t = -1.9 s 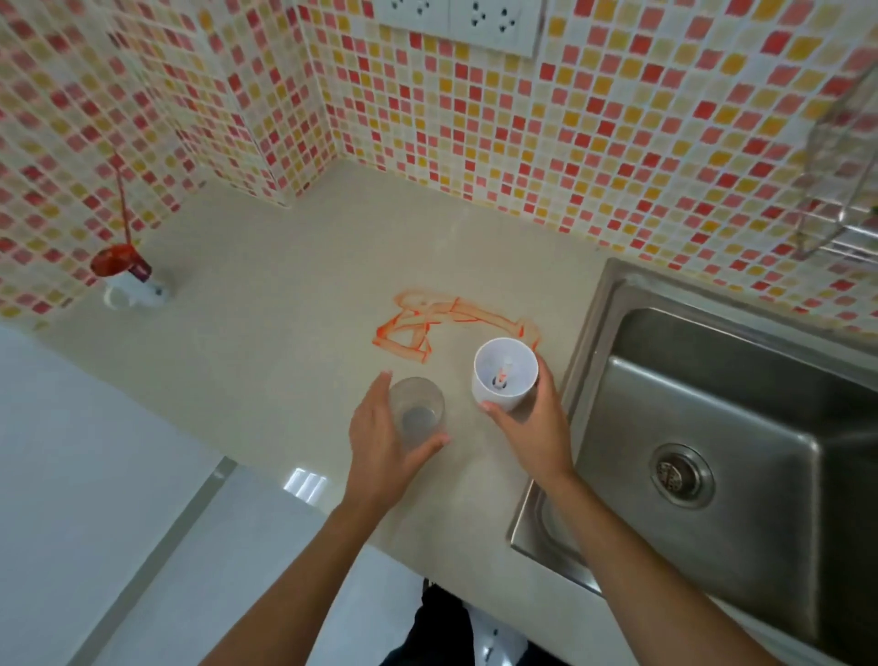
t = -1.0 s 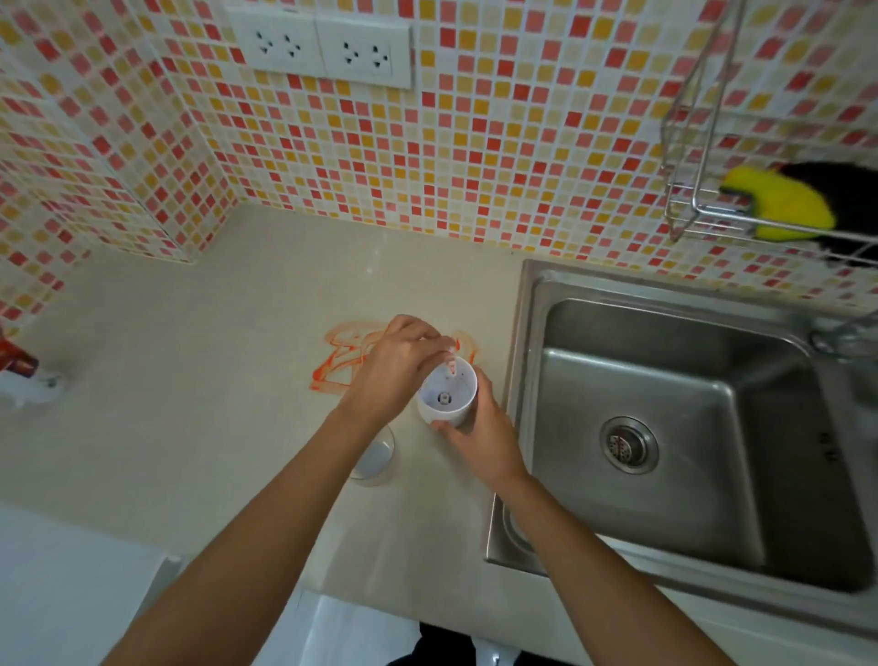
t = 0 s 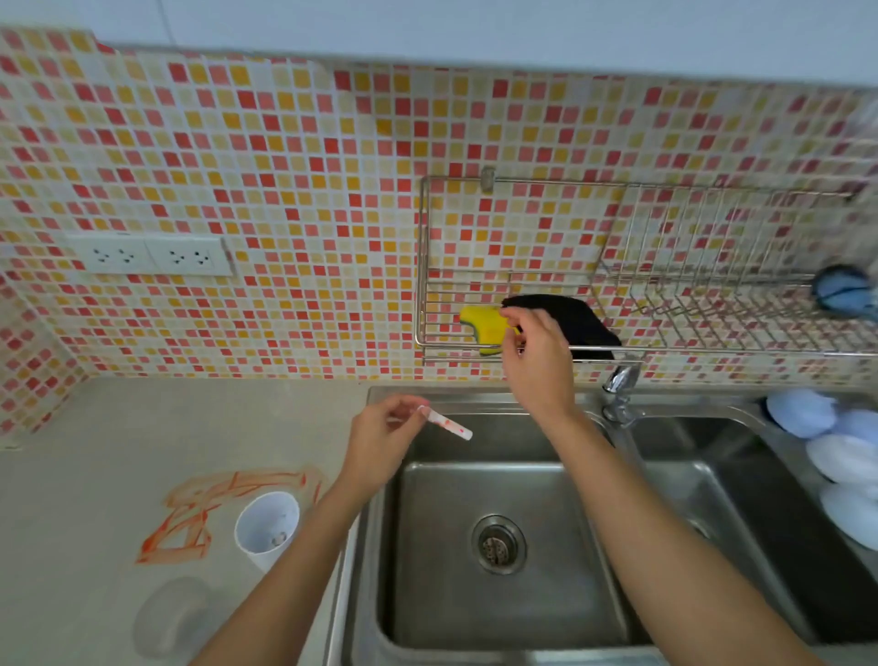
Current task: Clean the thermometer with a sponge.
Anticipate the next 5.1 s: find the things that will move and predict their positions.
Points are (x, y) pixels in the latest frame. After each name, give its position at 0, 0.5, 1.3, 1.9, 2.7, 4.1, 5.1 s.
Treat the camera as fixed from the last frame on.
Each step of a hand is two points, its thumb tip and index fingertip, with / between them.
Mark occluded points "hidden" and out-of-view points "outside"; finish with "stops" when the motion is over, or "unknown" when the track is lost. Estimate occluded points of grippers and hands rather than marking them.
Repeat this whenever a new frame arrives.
small white thermometer stick: (446, 423) (477, 416) (536, 434) (528, 432) (498, 442) (500, 419) (510, 428)
yellow and green sponge: (484, 327) (486, 294) (561, 428) (552, 433) (524, 435) (529, 415) (536, 420)
left hand: (423, 408)/(429, 404) (456, 409)/(454, 410) (534, 432)/(531, 432) (529, 430)/(528, 431) (481, 426)/(486, 444) (485, 416)/(488, 420) (500, 435)/(498, 423)
right hand: (508, 331)/(503, 309) (490, 300)/(491, 278) (560, 439)/(557, 406) (551, 451)/(547, 416) (517, 457)/(516, 426) (525, 435)/(525, 399) (535, 436)/(530, 409)

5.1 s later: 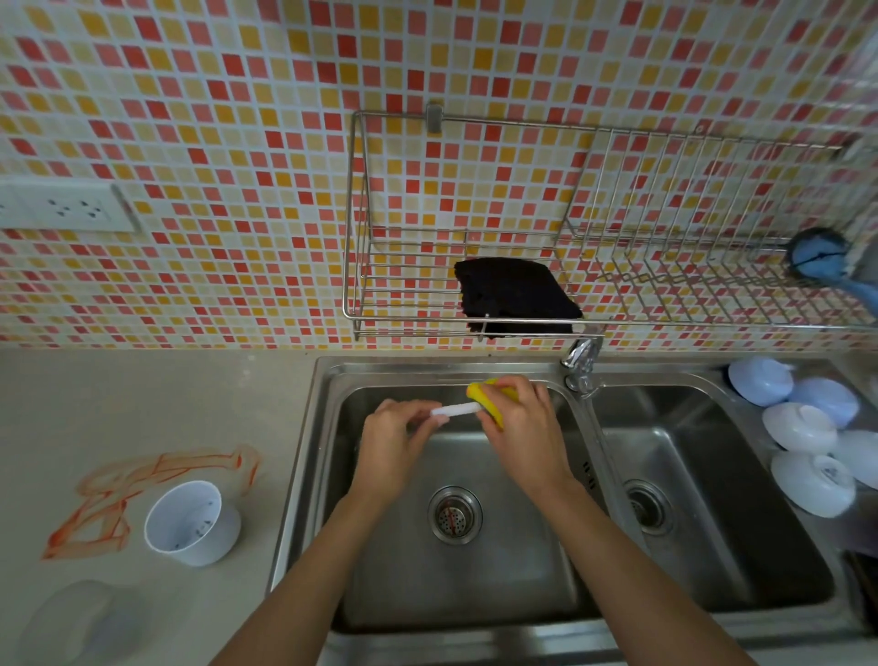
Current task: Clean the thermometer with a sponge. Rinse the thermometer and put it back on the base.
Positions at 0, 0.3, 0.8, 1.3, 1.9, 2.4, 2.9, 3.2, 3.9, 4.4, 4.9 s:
small white thermometer stick: (456, 409) (455, 407) (453, 411) (445, 423) (459, 423) (460, 399) (544, 385) (550, 379) (577, 378) (571, 380) (518, 383)
yellow and green sponge: (487, 398) (485, 392) (483, 403) (468, 413) (500, 428) (514, 421) (581, 389) (574, 394) (575, 399) (580, 395) (558, 415)
chrome tap handle: (580, 384) (580, 384) (580, 384) (580, 384) (580, 384) (580, 384) (587, 381) (584, 382) (589, 381) (595, 377) (603, 375)
left hand: (442, 418)/(442, 405) (439, 405)/(445, 417) (437, 402)/(446, 417) (437, 407)/(448, 426) (440, 412)/(452, 433) (444, 414)/(441, 407) (536, 391)/(531, 378) (543, 383)/(541, 369) (565, 380)/(562, 371) (561, 381)/(561, 374) (505, 383)/(503, 370)
right hand: (484, 416)/(479, 388) (480, 415)/(481, 380) (478, 426)/(478, 391) (463, 439)/(463, 402) (498, 454)/(493, 414) (511, 430)/(518, 389) (581, 394)/(598, 371) (566, 397)/(593, 377) (568, 402)/(590, 377) (575, 399)/(591, 374) (560, 392)/(548, 393)

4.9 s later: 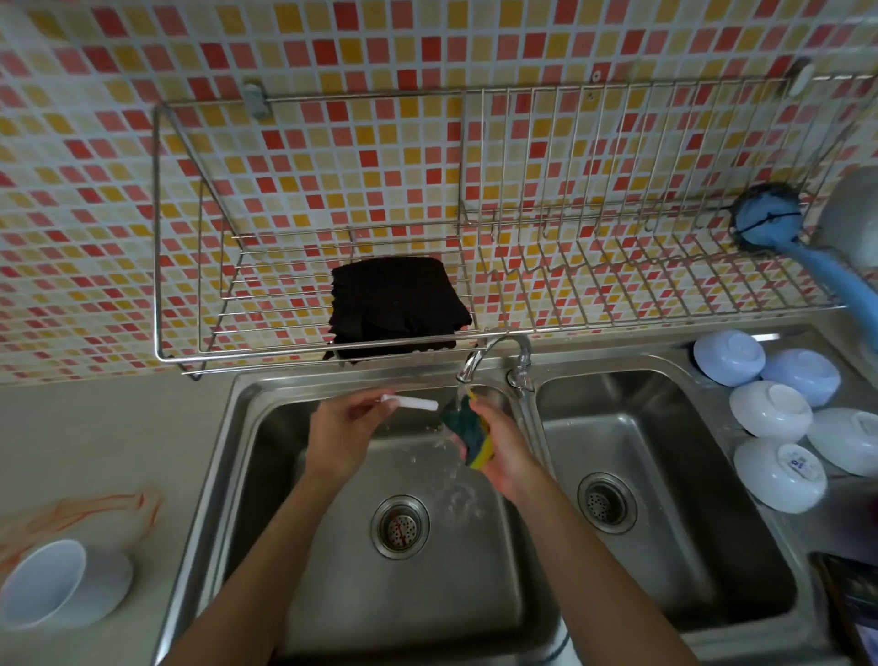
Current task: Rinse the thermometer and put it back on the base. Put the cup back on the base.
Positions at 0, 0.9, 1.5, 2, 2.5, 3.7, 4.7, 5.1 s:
white cylindrical base: (64, 585) (64, 585) (64, 585) (64, 585) (64, 585) (64, 585) (84, 580) (85, 577)
small white thermometer stick: (410, 402) (389, 427) (458, 414) (410, 461) (380, 526) (146, 568) (23, 590) hidden
yellow and green sponge: (469, 430) (459, 414) (501, 404) (496, 413) (430, 486) (305, 299) (300, 305) (300, 305)
left hand: (393, 405)/(393, 389) (371, 429)/(367, 414) (443, 415)/(443, 400) (407, 446)/(403, 449) (377, 522)/(376, 527) (121, 563)/(126, 556) (11, 580)/(31, 573) outside
right hand: (470, 404)/(460, 404) (459, 387)/(450, 403) (503, 380)/(498, 386) (483, 417)/(491, 407) (431, 478)/(435, 482) (319, 284)/(343, 259) (27, 652)/(54, 566) (10, 656)/(82, 558)

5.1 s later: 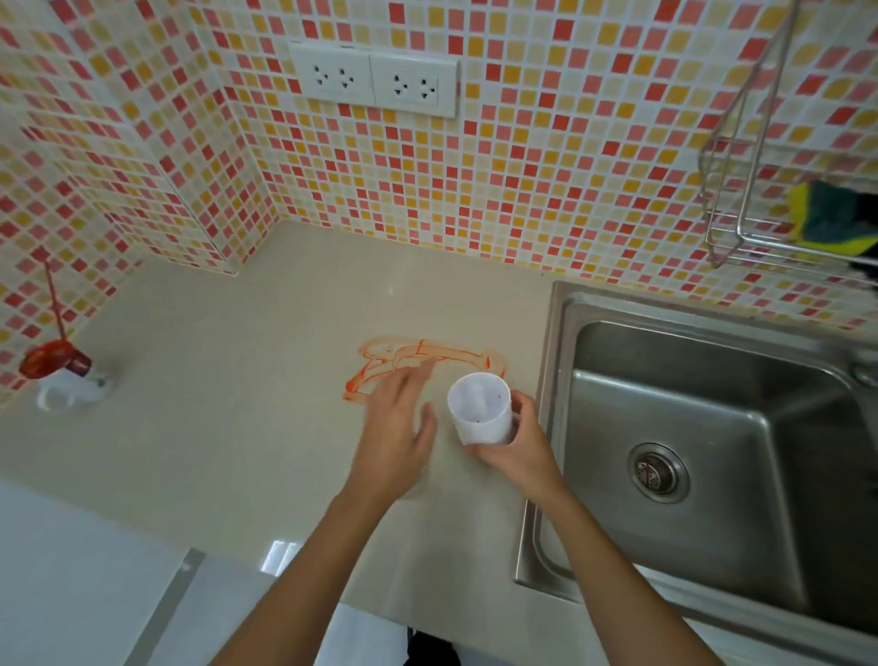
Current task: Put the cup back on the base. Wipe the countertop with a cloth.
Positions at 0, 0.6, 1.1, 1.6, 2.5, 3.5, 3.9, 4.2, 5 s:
white cylindrical base: (481, 408) (445, 443) (393, 457) (410, 451) (416, 422) (416, 422) (416, 422) (416, 422) (433, 423)
black cloth: (867, 236) (867, 236) (867, 236) (867, 236) (867, 236) outside outside (759, 331) (505, 456)
left hand: (428, 407)/(431, 362) (402, 499)/(390, 450) (406, 502)/(372, 442) (413, 491)/(391, 439) (518, 325)/(510, 277) outside/(840, 168) outside/(859, 172) (697, 325)/(636, 245) (465, 449)/(413, 390)
right hand: (463, 445)/(500, 392) (443, 468)/(454, 398) (388, 492)/(367, 423) (392, 501)/(418, 412) (673, 344)/(708, 286) outside outside (804, 312)/(790, 295) (479, 468)/(476, 439)

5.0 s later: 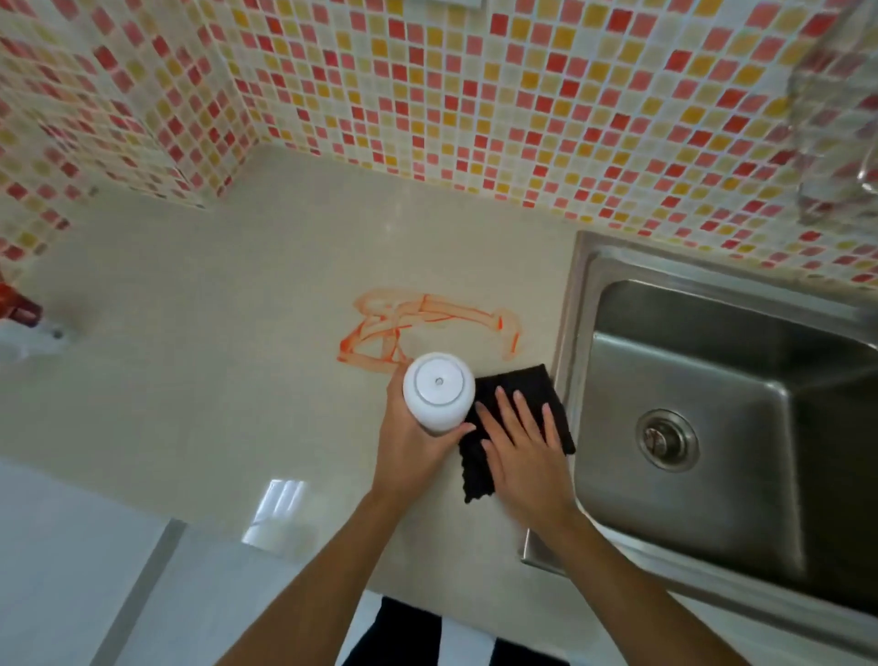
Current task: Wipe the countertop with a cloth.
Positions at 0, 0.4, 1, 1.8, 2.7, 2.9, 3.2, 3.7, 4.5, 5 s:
white cylindrical base: (439, 391) (396, 374) (274, 294) (290, 280) (258, 280) (271, 276) (272, 297) (290, 278) (341, 252) (287, 247)
black cloth: (514, 426) (511, 390) (471, 375) (406, 296) (387, 436) (398, 374) (451, 236) (529, 277) (463, 444) (449, 314)
left hand: (475, 423)/(418, 357) (432, 405)/(372, 347) (321, 325)/(242, 279) (338, 309)/(266, 264) (312, 308)/(238, 267) (324, 303)/(252, 265) (325, 324)/(258, 282) (340, 308)/(271, 262) (383, 282)/(314, 237) (336, 274)/(260, 237)
right hand: (487, 440)/(485, 407) (481, 399)/(485, 360) (430, 379)/(446, 343) (367, 298)/(378, 267) (331, 445)/(357, 397) (346, 380)/(371, 339) (411, 228)/(437, 204) (497, 264)/(521, 242) (416, 455)/(426, 411) (403, 323)/(424, 292)

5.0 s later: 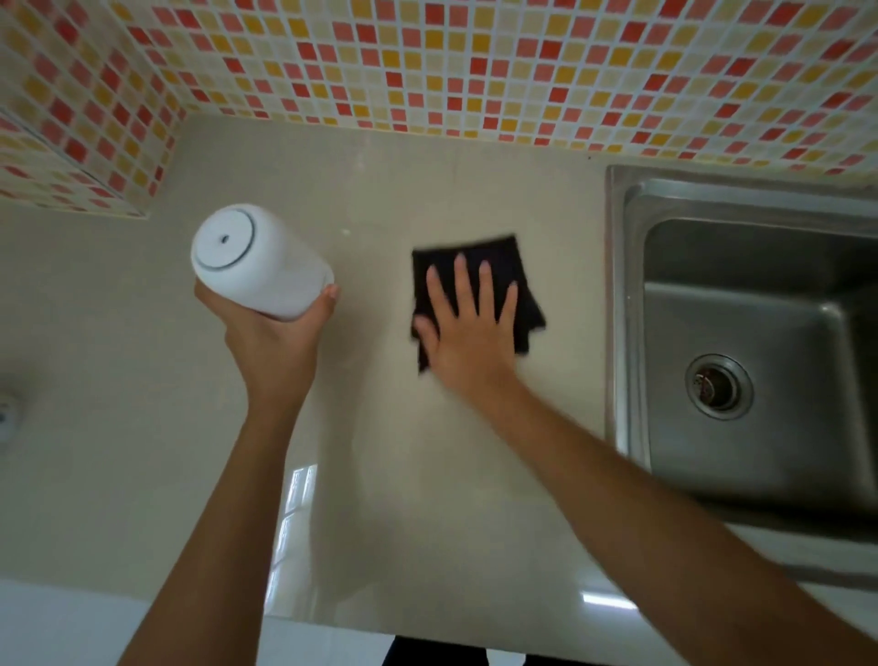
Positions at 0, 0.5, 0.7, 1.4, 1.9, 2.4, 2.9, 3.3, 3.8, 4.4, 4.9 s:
white cylindrical base: (259, 261) (336, 247) (386, 271) (420, 299) stops
black cloth: (473, 299) (511, 314) (553, 284) (566, 291) (574, 435) (582, 450) (829, 401) outside outside outside outside
left hand: (332, 285)/(219, 255) (399, 277)/(299, 238) (439, 306)/(348, 256) (462, 336)/(390, 274) (511, 431)/(498, 394) (563, 404)/(540, 405) (787, 379)/(780, 377) outside outside outside outside
right hand: (422, 321)/(438, 277) (464, 337)/(469, 293) (514, 298)/(530, 256) (527, 299)/(543, 260) (542, 457)/(546, 417) (617, 398)/(624, 392) outside outside outside outside outside

